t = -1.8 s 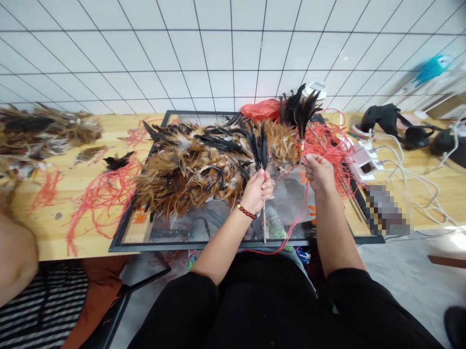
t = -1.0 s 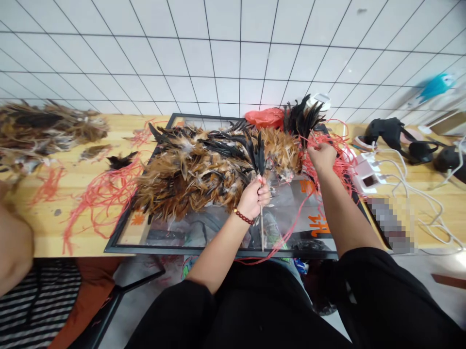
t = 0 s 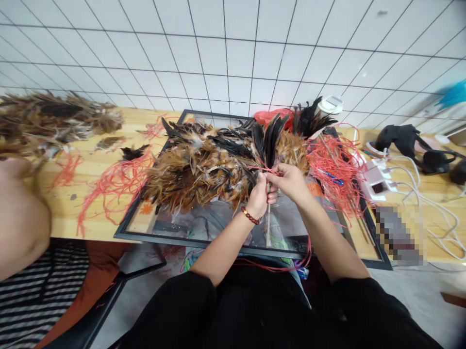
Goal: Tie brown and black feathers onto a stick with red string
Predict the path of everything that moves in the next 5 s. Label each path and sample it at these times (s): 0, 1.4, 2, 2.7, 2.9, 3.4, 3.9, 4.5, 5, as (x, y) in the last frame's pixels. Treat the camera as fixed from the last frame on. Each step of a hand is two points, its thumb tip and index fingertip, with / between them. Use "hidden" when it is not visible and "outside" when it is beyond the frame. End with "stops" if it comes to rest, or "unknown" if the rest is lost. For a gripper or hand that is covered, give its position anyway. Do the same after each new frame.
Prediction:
stick with black feathers: (267, 173) (263, 166) (264, 172) (278, 171) (284, 171) (288, 172) (285, 174) (276, 173) (268, 166)
small bunch of black and brown feathers: (313, 121) (354, 102) (271, 150) (289, 141) (296, 140) hidden hidden hidden hidden
left hand: (261, 168)/(276, 181) (267, 169)/(270, 180) (263, 170)/(269, 181) (285, 177)/(283, 188) (288, 177)/(289, 190) (290, 178)/(291, 186) (289, 184)/(283, 190) (283, 179)/(282, 183) (272, 173)/(274, 174)
right hand: (262, 174)/(270, 178) (338, 120)/(337, 122) (267, 176)/(275, 184) (285, 174)/(286, 183) (283, 171)/(281, 175) (292, 171)/(285, 176) (292, 178)/(293, 180) (290, 170)/(290, 171) (300, 135)/(305, 138)

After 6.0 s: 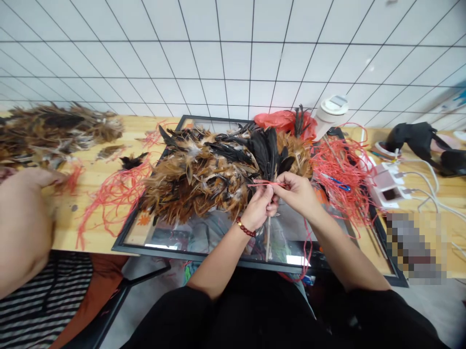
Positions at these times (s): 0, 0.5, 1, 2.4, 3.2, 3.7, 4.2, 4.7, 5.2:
stick with black feathers: (269, 178) (267, 179) (265, 182) (266, 180) (264, 178) (262, 179) (271, 179) (272, 186) (292, 203)
left hand: (272, 185)/(274, 191) (267, 186)/(273, 198) (259, 188)/(266, 202) unknown
right hand: (267, 186)/(275, 189) (275, 188)/(279, 183) (270, 194)/(270, 192) (268, 181)/(278, 187) (270, 185)/(278, 187) (270, 185)/(278, 186) (273, 186)/(281, 187) (284, 196)/(284, 192) unknown

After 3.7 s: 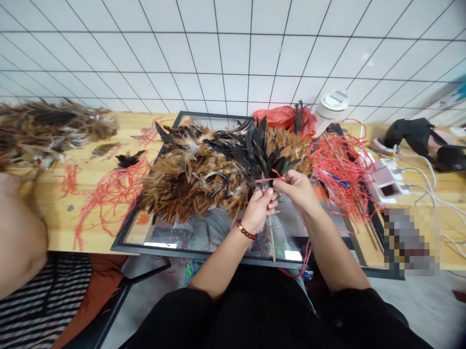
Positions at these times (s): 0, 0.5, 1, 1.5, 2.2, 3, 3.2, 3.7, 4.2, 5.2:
stick with black feathers: (264, 176) (272, 177) (274, 183) (295, 201) (249, 171) (266, 180) (263, 182) (259, 193) (257, 195) (270, 197)
long red string: (307, 252) (307, 252) (307, 252) (307, 252) (290, 192) (276, 176) (271, 184) (309, 186) (287, 193) (290, 200)
left hand: (277, 187)/(274, 190) (277, 188)/(275, 192) (287, 194)/(279, 198) (285, 221)/(297, 228) (258, 177)/(259, 183) (291, 205)/(278, 203) (281, 193)/(267, 201) (265, 208)/(265, 212) (269, 204)/(264, 208) (268, 209)/(263, 213)
right hand: (272, 182)/(280, 183) (275, 184)/(282, 184) (286, 193)/(286, 189) unknown

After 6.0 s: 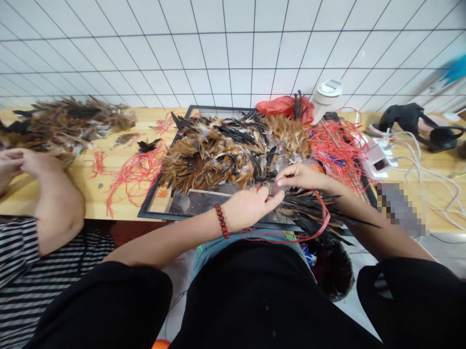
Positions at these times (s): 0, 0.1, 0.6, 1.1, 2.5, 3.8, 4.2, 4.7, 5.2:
stick with black feathers: (285, 199) (284, 198) (263, 187) (263, 121) (263, 130) (270, 134) (284, 144) (287, 152) (275, 136)
long red string: (320, 206) (319, 207) (299, 204) (295, 161) (277, 143) (282, 151) (304, 174) (303, 170) (288, 200)
left hand: (264, 201)/(278, 193) (264, 201)/(275, 196) (251, 184)/(260, 184) (267, 133)/(261, 133) (266, 135)/(265, 138) (269, 146)/(267, 146) (272, 151)/(274, 142) (272, 160)/(280, 154) (269, 151)/(267, 149)
right hand: (277, 186)/(276, 188) (279, 188)/(278, 190) (308, 200)/(306, 202) (305, 171)/(304, 173) (275, 145)/(279, 137) (283, 151)/(283, 157) (280, 137)/(280, 139) (282, 147)/(286, 144) (300, 161)/(305, 162)

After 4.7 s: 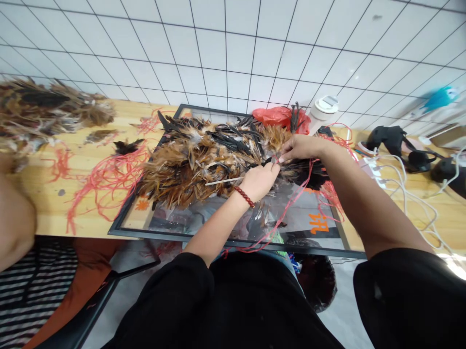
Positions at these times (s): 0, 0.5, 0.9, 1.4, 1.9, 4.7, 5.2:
stick with black feathers: (284, 169) (275, 154) (264, 142) (244, 101) (257, 79) (272, 146) (281, 155)
long red string: (300, 189) (283, 218) (292, 193) (274, 175) (290, 170) hidden (293, 208)
left hand: (269, 176)/(277, 170) (267, 169)/(265, 166) (266, 157)/(258, 158) (247, 116)/(251, 119) (242, 97)/(270, 95) (270, 154)/(261, 162) (284, 163)/(274, 170)
right hand: (280, 162)/(284, 160) (297, 178)/(301, 179) (271, 165)/(265, 167) (283, 178)/(278, 172) (250, 219)/(237, 219) unknown

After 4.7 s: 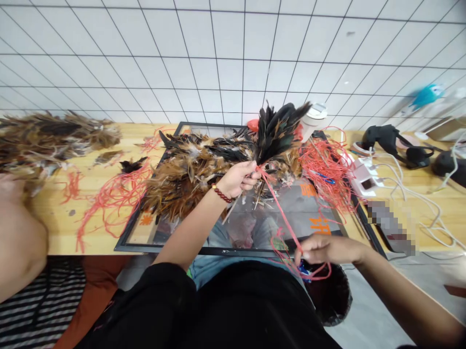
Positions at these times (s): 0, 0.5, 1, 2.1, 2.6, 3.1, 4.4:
stick with black feathers: (264, 155) (274, 163) (283, 167) (266, 172) (267, 176) (274, 179) (260, 186)
long red string: hidden (291, 214) (294, 217) (288, 194) (282, 194) (283, 196) (305, 225)
left hand: (263, 163)/(256, 170) (277, 170)/(269, 177) (284, 180)/(279, 181) (268, 178)/(268, 183) (269, 185)/(271, 187) (275, 193)/(270, 195) (252, 197)/(247, 197)

